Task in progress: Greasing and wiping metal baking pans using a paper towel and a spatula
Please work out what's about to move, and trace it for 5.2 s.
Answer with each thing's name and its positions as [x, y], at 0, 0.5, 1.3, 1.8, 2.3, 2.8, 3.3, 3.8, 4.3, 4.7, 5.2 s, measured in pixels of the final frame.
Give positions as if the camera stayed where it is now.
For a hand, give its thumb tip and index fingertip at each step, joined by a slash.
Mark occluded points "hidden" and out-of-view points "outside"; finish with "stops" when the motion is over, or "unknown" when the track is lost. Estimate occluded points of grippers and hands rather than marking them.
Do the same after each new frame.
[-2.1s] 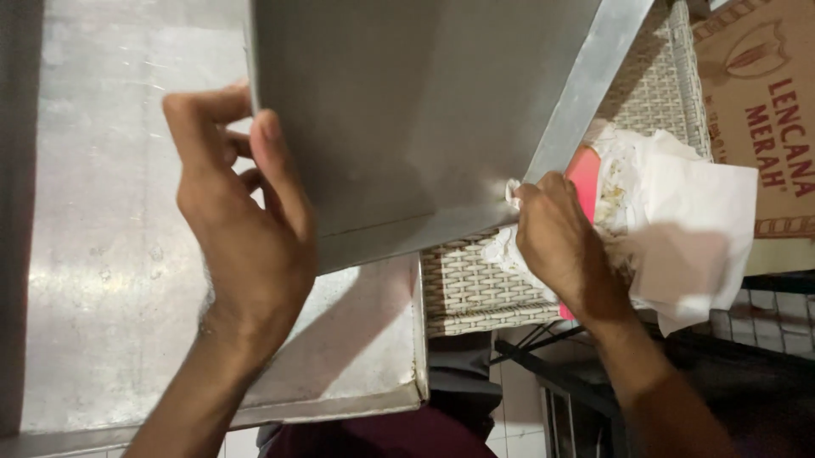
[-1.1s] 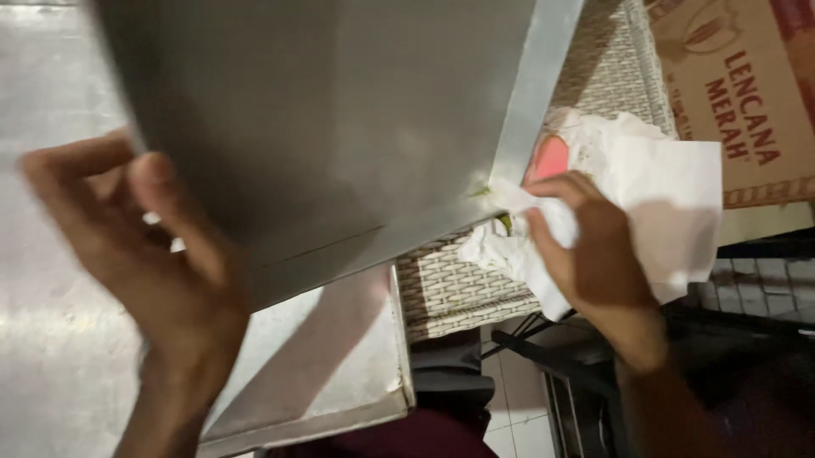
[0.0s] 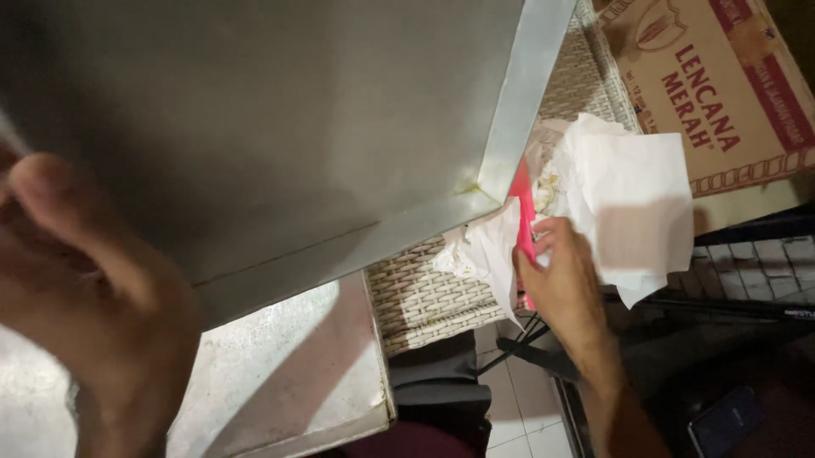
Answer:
small square metal baking pan: [261, 89] [301, 108] [293, 147] [304, 148] [317, 149] [321, 142] stops
pink spatula: [526, 229] [565, 197] [547, 246] [577, 254] [603, 266] [618, 272] [636, 254] [619, 300] [624, 307] [652, 335] [653, 243]
white paper towel: [494, 252] [494, 252] [492, 259] [506, 266] [521, 282] [529, 294] [542, 294] [581, 281] [645, 210] [629, 299] [638, 283]
left hand: [37, 167]/[75, 192] [124, 148]/[116, 155] [142, 175]/[118, 182] [164, 202]/[132, 200] [182, 221]/[166, 218] [175, 223]/[139, 202] [533, 281]/[552, 272] [561, 256]/[564, 214] [596, 174]/[600, 184] [611, 274]/[601, 264] [605, 258]/[609, 237]
right hand: [521, 251]/[539, 229] [565, 245]/[573, 228] [499, 308]/[534, 281] [524, 298]/[529, 289] [553, 296]/[557, 292] [567, 297]/[571, 291] [555, 292]/[552, 278] [581, 337]/[560, 336] [592, 344]/[569, 346] [600, 354]/[588, 345] [590, 340]/[579, 334]

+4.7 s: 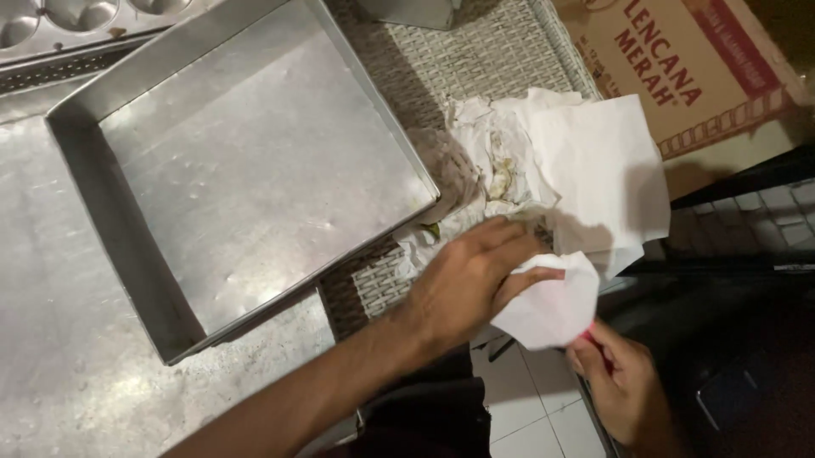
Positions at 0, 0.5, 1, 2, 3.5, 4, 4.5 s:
small square metal baking pan: [242, 176] [242, 176] [242, 176] [243, 190] hidden hidden [236, 129]
pink spatula: [587, 333] [577, 238] [630, 292] [375, 48] [472, 245] [423, 246] [414, 241]
white paper towel: [550, 302] [558, 284] [546, 218] [452, 268] stops
left hand: [546, 274]/[540, 262] [536, 258]/[541, 235] [493, 229]/[536, 187] [221, 287]/[172, 272] unknown
right hand: [575, 349]/[563, 342] [564, 336]/[551, 332] [618, 313]/[591, 315] [367, 99]/[391, 90] [501, 281]/[477, 247] [466, 232]/[417, 211] [473, 235]/[420, 218]

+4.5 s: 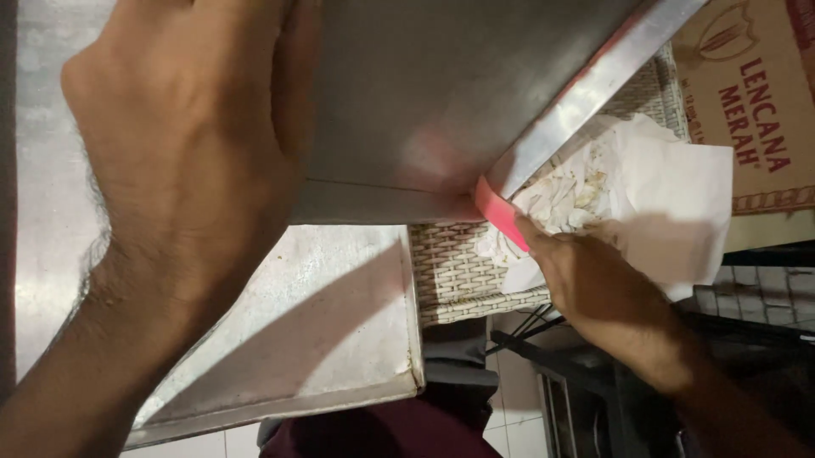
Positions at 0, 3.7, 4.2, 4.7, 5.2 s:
small square metal baking pan: [439, 57] [710, 6] [617, 41] [673, 53] [661, 53]
pink spatula: [514, 229] outside [614, 226] [614, 248] [604, 236]
left hand: outside outside outside/[505, 6] outside outside/[568, 4]
right hand: [580, 242]/[531, 208] outside [622, 262]/[630, 214] [633, 278]/[635, 253] [627, 261]/[617, 243]

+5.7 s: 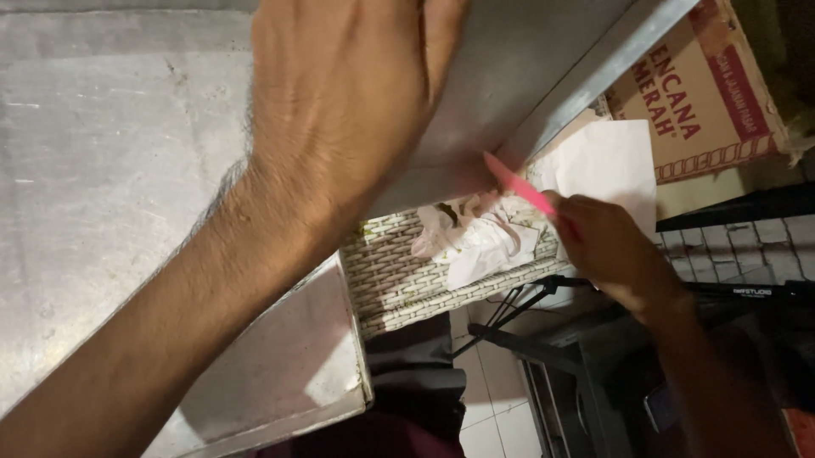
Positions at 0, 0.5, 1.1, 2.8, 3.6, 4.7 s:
small square metal baking pan: [484, 38] [484, 41] [468, 43] hidden [443, 51] [438, 54]
pink spatula: [535, 198] [539, 205] [536, 213] [528, 202] [540, 208] [554, 197]
right hand: [559, 223]/[560, 227] [558, 232]/[548, 213] [556, 246]/[540, 218] [540, 230]/[529, 190] [548, 223]/[543, 204] [564, 212]/[531, 204]

